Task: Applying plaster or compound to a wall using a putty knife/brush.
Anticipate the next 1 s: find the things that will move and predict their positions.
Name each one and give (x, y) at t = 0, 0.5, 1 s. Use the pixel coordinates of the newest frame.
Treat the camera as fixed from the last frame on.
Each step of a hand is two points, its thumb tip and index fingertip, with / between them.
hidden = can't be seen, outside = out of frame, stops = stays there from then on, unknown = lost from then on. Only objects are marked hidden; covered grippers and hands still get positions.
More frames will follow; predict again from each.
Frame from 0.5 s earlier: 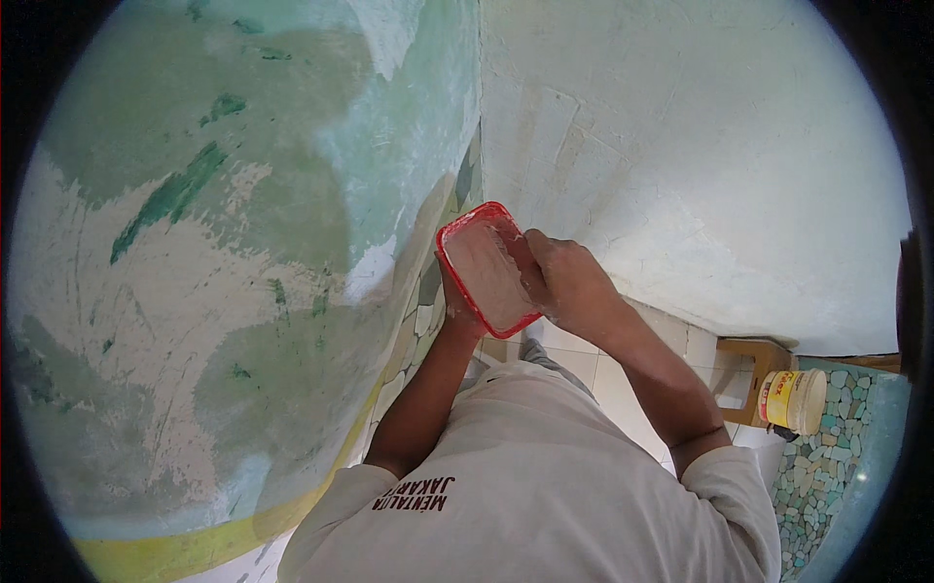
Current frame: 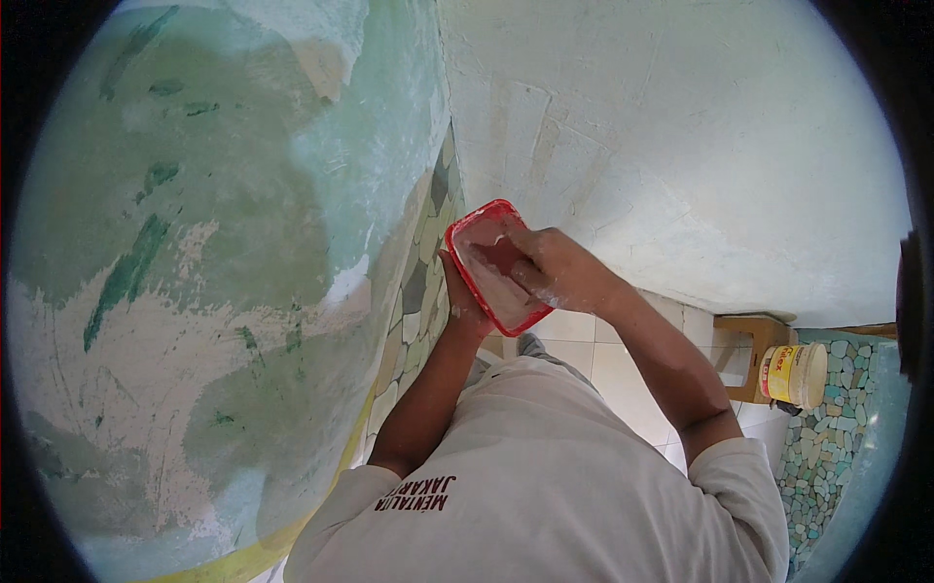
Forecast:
red plastic tub of plaster: (499, 268) (511, 252) (517, 231)
red plastic putty scraper: (506, 259) (539, 254) (586, 222)
left hand: (460, 243)/(499, 224) (451, 250)/(508, 213) (464, 224)/(507, 201)
right hand: (523, 267)/(505, 243) (554, 265)/(544, 246) (605, 244)/(604, 225)

